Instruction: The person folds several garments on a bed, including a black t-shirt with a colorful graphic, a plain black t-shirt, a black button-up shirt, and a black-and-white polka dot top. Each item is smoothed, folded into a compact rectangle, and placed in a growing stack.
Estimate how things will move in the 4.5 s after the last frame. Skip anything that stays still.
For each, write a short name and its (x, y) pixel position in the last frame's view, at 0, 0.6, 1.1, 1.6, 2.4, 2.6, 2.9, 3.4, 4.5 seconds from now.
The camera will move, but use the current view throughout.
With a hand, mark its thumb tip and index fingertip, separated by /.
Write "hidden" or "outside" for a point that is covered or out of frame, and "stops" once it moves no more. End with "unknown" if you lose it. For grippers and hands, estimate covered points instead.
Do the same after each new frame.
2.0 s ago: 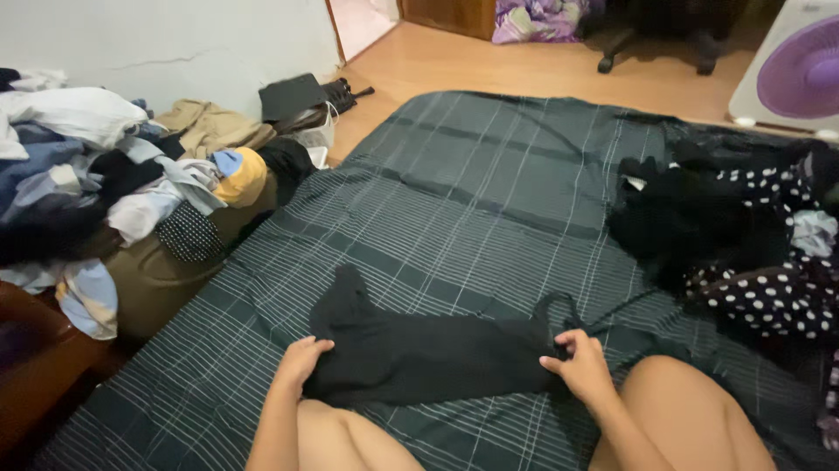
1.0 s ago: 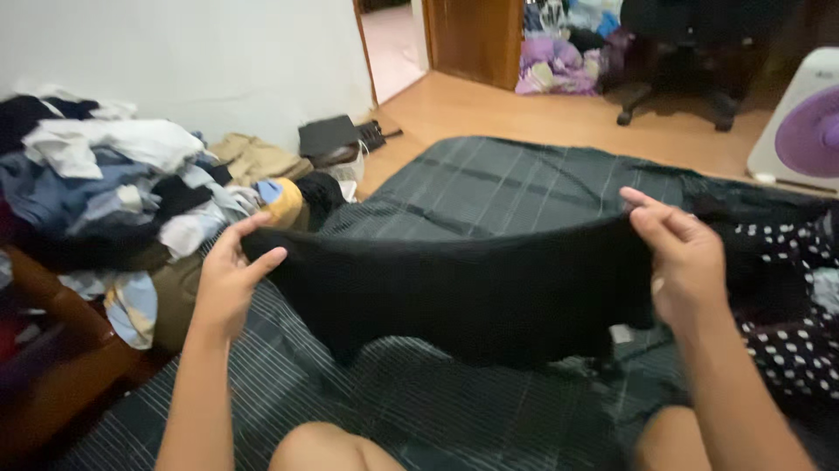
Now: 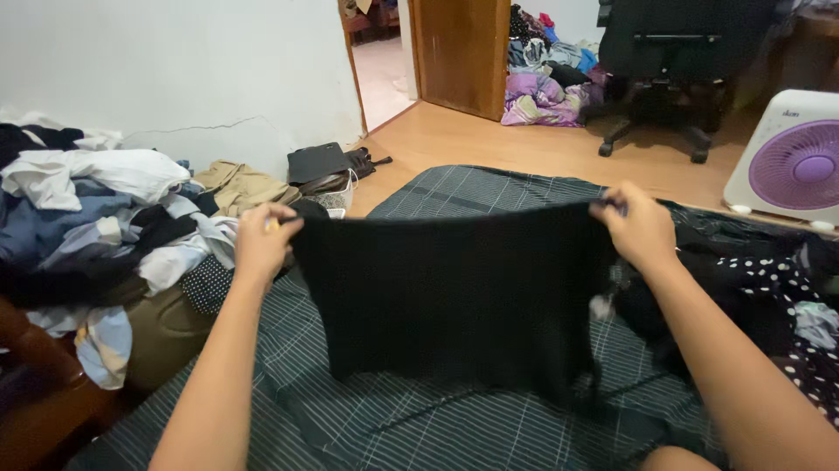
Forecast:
black camisole with small buttons: (452, 298) (464, 330) (463, 377) (466, 383) (463, 378) (465, 381) (463, 379) (467, 372) (462, 348)
left hand: (299, 224)/(290, 217) (324, 387)/(323, 385) (326, 465)/(322, 449) (378, 415)/(362, 414) (404, 470)/(375, 391) (383, 461)/(343, 396) (353, 439)/(319, 405) (333, 459)/(339, 424) (346, 370)/(343, 383)
right hand: (595, 206)/(608, 199) (603, 383)/(601, 375) (605, 463)/(602, 448) (582, 402)/(576, 395) (629, 405)/(623, 400) (623, 406)/(626, 412) (583, 423)/(596, 423) (622, 442)/(611, 426) (582, 361)/(585, 368)

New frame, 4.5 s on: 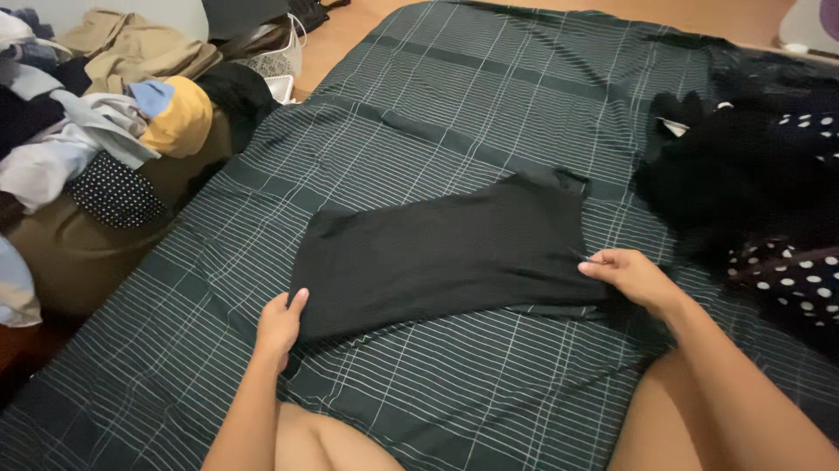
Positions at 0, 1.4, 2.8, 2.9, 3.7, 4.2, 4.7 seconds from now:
black camisole with small buttons: (443, 259) (441, 295) (436, 291) (436, 298) (461, 322) stops
left hand: (306, 292)/(306, 305) (327, 283)/(304, 264) (287, 233)/(285, 228) (277, 247)/(277, 240) (368, 291)/(372, 269) (378, 293)/(366, 266) (375, 295)/(363, 267)
right hand: (584, 268)/(586, 274) (541, 273)/(545, 240) (554, 217)/(552, 197) (563, 232)/(556, 211) (601, 238)/(620, 217) (634, 226)/(638, 223) (643, 235)/(641, 245)

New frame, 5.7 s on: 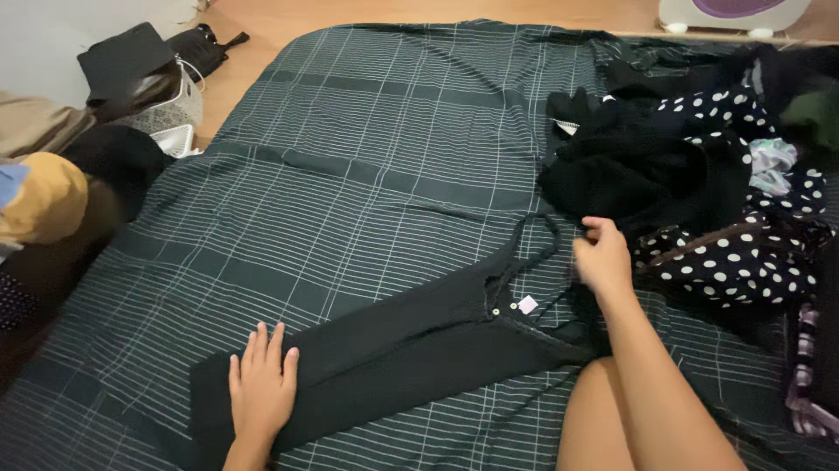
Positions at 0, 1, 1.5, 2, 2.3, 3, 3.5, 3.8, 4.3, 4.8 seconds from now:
black camisole with small buttons: (387, 364) (368, 378) (355, 384) (426, 368) (441, 358) (505, 328) (505, 324) (506, 330) (432, 314) (380, 390)
left hand: (293, 354)/(277, 328) (212, 389)/(185, 402) (201, 397)/(194, 415) (285, 362)/(270, 328) (386, 351)/(379, 309) (483, 335)/(463, 295) (475, 337)/(445, 300) (458, 355)/(409, 336) (456, 403)/(482, 342) outside/(426, 470)
right hand: (578, 244)/(582, 224) (521, 317)/(510, 295) (455, 358)/(453, 317) (365, 351)/(350, 343) (459, 306)/(443, 313) (546, 280)/(543, 251) (520, 286)/(523, 250) (537, 306)/(541, 280) (505, 257)/(433, 274) (438, 353)/(418, 356)

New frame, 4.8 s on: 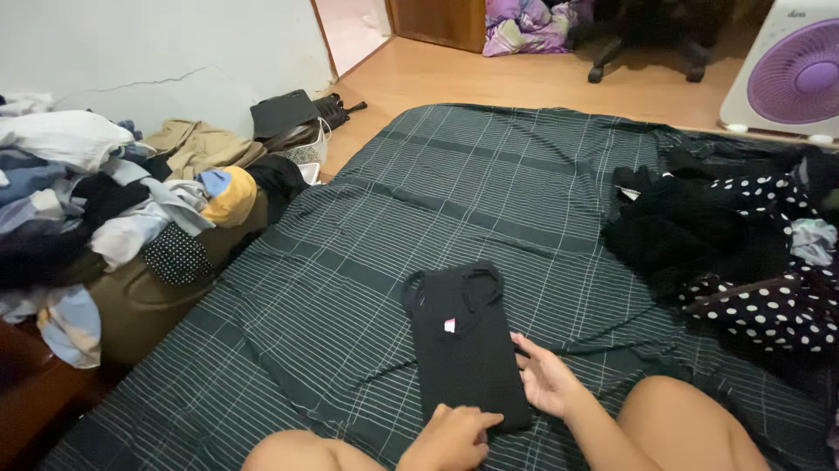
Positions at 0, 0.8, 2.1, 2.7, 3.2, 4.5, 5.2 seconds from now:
black camisole with small buttons: (465, 351) (468, 355) (473, 361) (523, 332) (506, 323) (452, 343) (441, 349)
left hand: (480, 433)/(498, 412) (437, 399)/(421, 367) (448, 323)/(430, 306) (537, 318)/(539, 284) (558, 336)/(557, 315) (235, 373)/(257, 363) (296, 325)/(267, 323)
right hand: (513, 330)/(493, 338) (506, 373)/(512, 342) (489, 348)/(496, 329) (519, 368)/(547, 359) (571, 358)/(596, 352) (581, 341)/(611, 342) (597, 356)/(617, 341)

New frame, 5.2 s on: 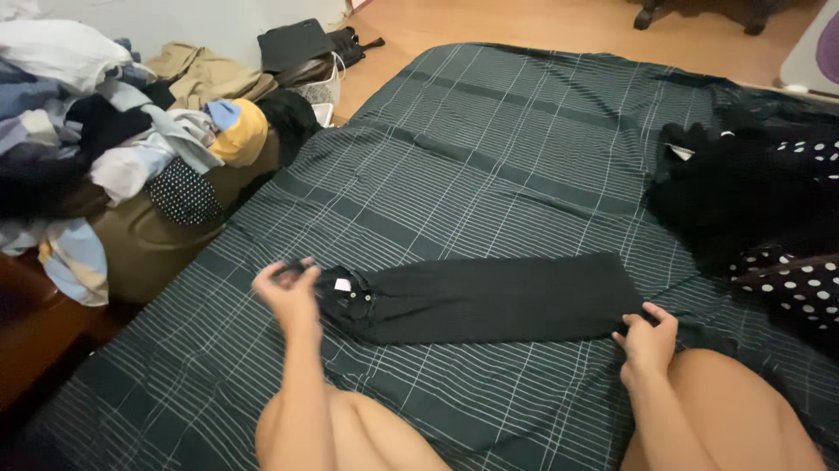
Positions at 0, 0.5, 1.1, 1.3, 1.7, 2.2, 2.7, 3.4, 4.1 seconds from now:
black camisole with small buttons: (465, 301) (516, 296) (516, 302) (516, 302) (515, 305) (515, 299) (534, 295) (575, 295) (557, 302)
left hand: (315, 270)/(285, 265) (519, 316)/(512, 270) (409, 321)/(395, 277) (409, 310)/(399, 271) (419, 252)/(419, 260) (410, 245)/(401, 248) (446, 295)/(439, 276) (581, 293)/(549, 249) (550, 301)/(509, 272)
right hand: (627, 316)/(648, 303) (618, 316)/(659, 295) (460, 267)/(462, 259) (473, 243)/(473, 251) (481, 242)/(482, 243) (428, 271)/(432, 241) (438, 267)/(452, 264) (620, 266)/(609, 265) (583, 271)/(595, 242)

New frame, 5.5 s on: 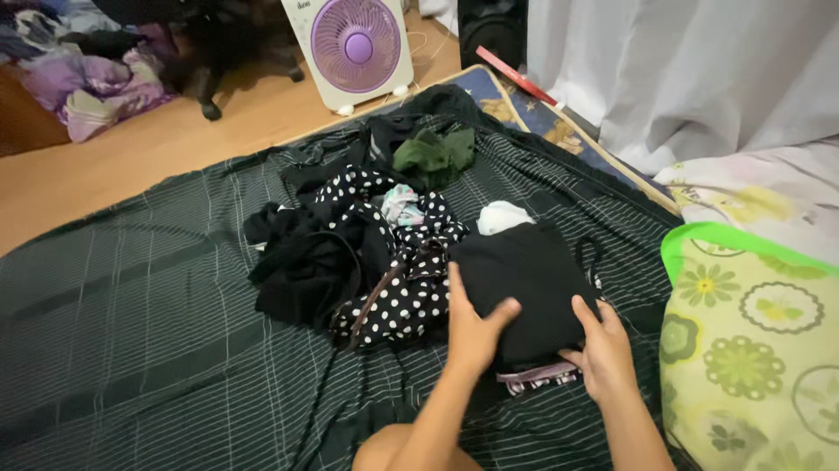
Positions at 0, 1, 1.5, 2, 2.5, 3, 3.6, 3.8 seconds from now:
black camisole with small buttons: (524, 290) (528, 281) (508, 273) (508, 273) (508, 273) (508, 273) hidden hidden
black-and-white polka dot top: (400, 277) (400, 277) (229, 295) outside outside outside outside outside
black garment with white trim: (308, 272) (308, 272) (308, 272) (308, 272) (308, 272) (297, 267) (270, 342) (270, 342)
left hand: (510, 305)/(459, 268) (420, 325)/(396, 277) (34, 412)/(28, 381) outside outside outside outside outside
right hand: (578, 299)/(577, 295) (477, 306)/(487, 271) (462, 311)/(467, 276) outside/(184, 461) outside (299, 290)/(316, 234) outside outside

